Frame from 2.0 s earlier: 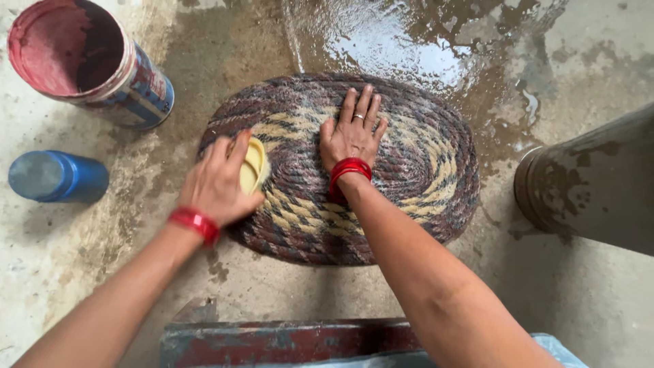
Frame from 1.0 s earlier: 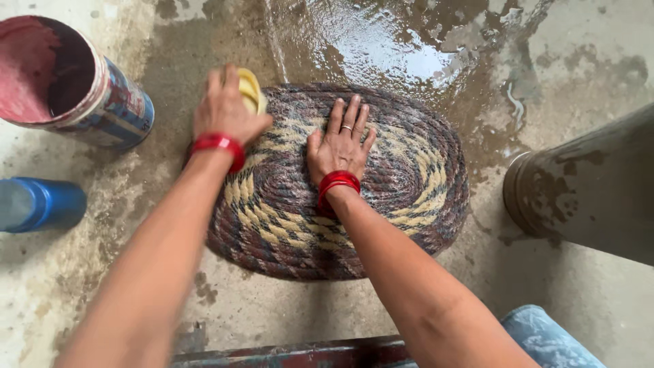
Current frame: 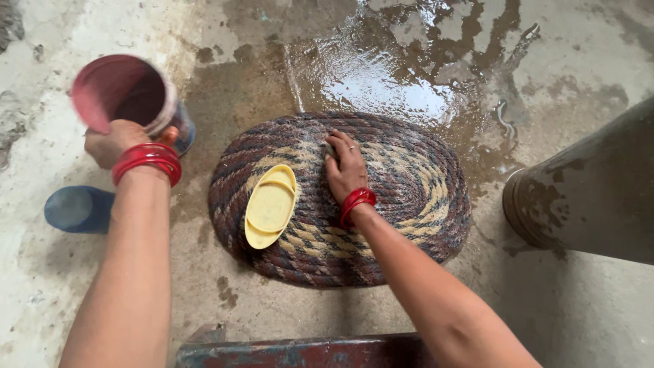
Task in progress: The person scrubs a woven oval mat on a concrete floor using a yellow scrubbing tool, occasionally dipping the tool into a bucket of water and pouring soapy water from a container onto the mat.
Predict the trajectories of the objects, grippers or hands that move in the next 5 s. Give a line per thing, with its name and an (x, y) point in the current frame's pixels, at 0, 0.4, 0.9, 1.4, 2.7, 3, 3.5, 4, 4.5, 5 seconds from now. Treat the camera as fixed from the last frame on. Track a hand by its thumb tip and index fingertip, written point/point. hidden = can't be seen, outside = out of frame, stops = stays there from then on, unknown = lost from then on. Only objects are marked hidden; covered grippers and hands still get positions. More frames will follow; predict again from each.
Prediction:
yellow scrub brush: (271, 206) (271, 206) (266, 215) (259, 210) (388, 122) (273, 122) (382, 120) (392, 121) (274, 129) (335, 115)
blue printed plastic tub with red interior: (133, 105) (208, 107) (180, 114) stops
left hand: (124, 127)/(109, 111) (195, 121)/(190, 79) (160, 124)/(158, 114) (229, 173)/(232, 162) (262, 168)/(253, 139) (264, 167)/(255, 139) (264, 165)/(253, 136) (265, 164)/(255, 137) stops
right hand: (329, 152)/(329, 134) (261, 134)/(255, 127) (274, 217)/(247, 189) (270, 239)/(243, 195) (366, 120)/(388, 96) (274, 135)/(286, 105) (362, 118)/(381, 112) (375, 123)/(389, 103) (272, 140)/(283, 107) (325, 127)/(343, 112)

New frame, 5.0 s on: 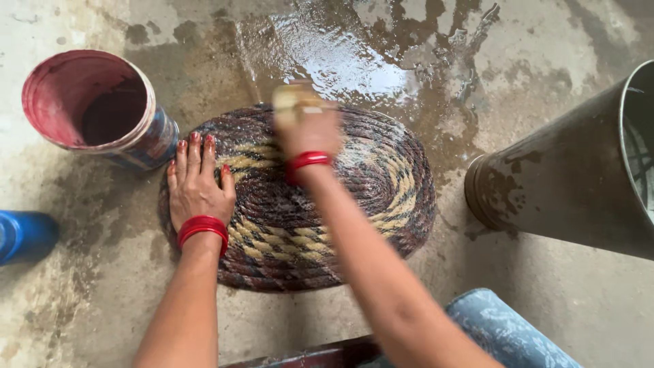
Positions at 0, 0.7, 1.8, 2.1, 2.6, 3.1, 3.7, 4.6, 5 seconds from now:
yellow scrub brush: (294, 104) (290, 109) (361, 149) (312, 154) (392, 148) (339, 148) (299, 144) (373, 125) (274, 151)
left hand: (223, 167)/(207, 136) (223, 165)/(207, 136) (229, 169)/(214, 139) (237, 177)/(229, 146) (235, 172)/(226, 143) (232, 171)/(225, 143) (233, 171)/(226, 143) (236, 172)/(227, 145) (236, 178)/(229, 147)
right hand: (284, 120)/(304, 102) (282, 129)/(301, 116) (346, 152)/(361, 127) (304, 164)/(323, 137) (364, 152)/(394, 121) (328, 155)/(338, 132) (292, 153)/(308, 129) (357, 138)/(371, 102) (273, 158)/(289, 142)

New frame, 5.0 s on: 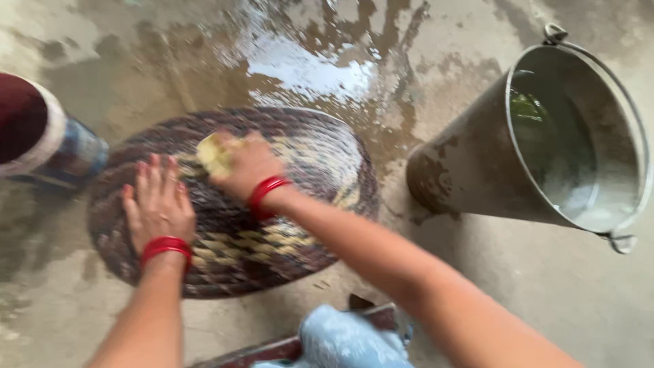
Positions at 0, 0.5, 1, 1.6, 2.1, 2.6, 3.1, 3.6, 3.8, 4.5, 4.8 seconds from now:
yellow scrub brush: (217, 155) (196, 154) (317, 131) (346, 131) (235, 134) (218, 137) (346, 130) (240, 144) (340, 129) (340, 133) (210, 159)
right hand: (217, 163)/(232, 145) (199, 161)/(212, 140) (300, 131)/(312, 120) (326, 129)/(341, 104) (232, 146)/(239, 111) (213, 153)/(229, 124) (325, 139)/(346, 107) (236, 155)/(249, 131) (316, 138)/(333, 111) (328, 143)/(347, 110) (214, 165)/(232, 140)

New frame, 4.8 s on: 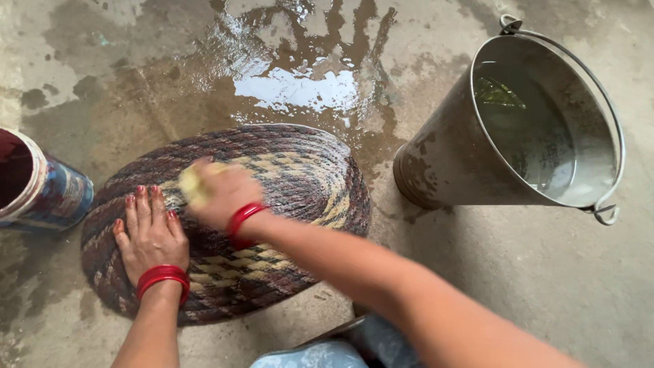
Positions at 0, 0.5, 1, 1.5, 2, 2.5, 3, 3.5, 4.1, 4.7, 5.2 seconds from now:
yellow scrub brush: (197, 184) (299, 154) (299, 165) (207, 188) (212, 162) (309, 141) (284, 145) (198, 173) (209, 158) (260, 141) (320, 146)
left hand: (169, 213)/(152, 186) (167, 212)/(150, 185) (169, 212)/(153, 187) (170, 206)/(157, 181) (156, 248)/(177, 174) (163, 254)/(184, 169) (164, 250)/(181, 171) (165, 249)/(182, 174) (168, 243)/(186, 164) (169, 236)/(184, 167) (166, 237)/(182, 168)
right hand: (201, 189)/(217, 163) (278, 160)/(296, 133) (292, 173)/(299, 152) (210, 200)/(216, 172) (206, 175)/(221, 146) (293, 136)/(304, 139) (269, 157)/(280, 124) (197, 181)/(212, 152) (202, 173)/(216, 139) (248, 153)/(264, 129) (298, 148)/(314, 125)

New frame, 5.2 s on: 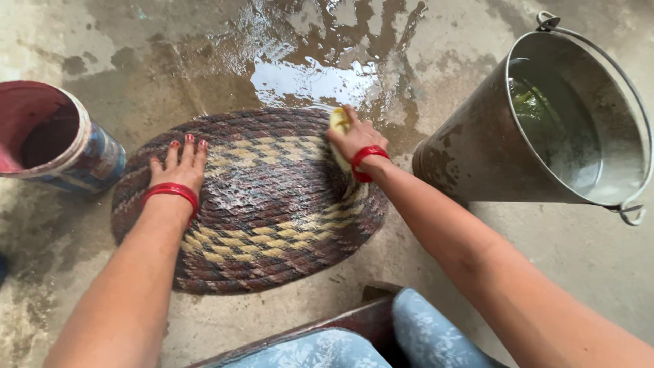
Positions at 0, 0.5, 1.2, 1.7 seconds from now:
yellow scrub brush: (341, 129) (267, 126) (265, 147) (223, 151)
left hand: (183, 210)/(202, 142) (185, 198)/(203, 142) (189, 173)/(201, 143) (191, 171)/(198, 143)
right hand: (320, 129)/(336, 107) (262, 135)/(270, 113) (261, 152)/(268, 133) (231, 154)/(243, 127)

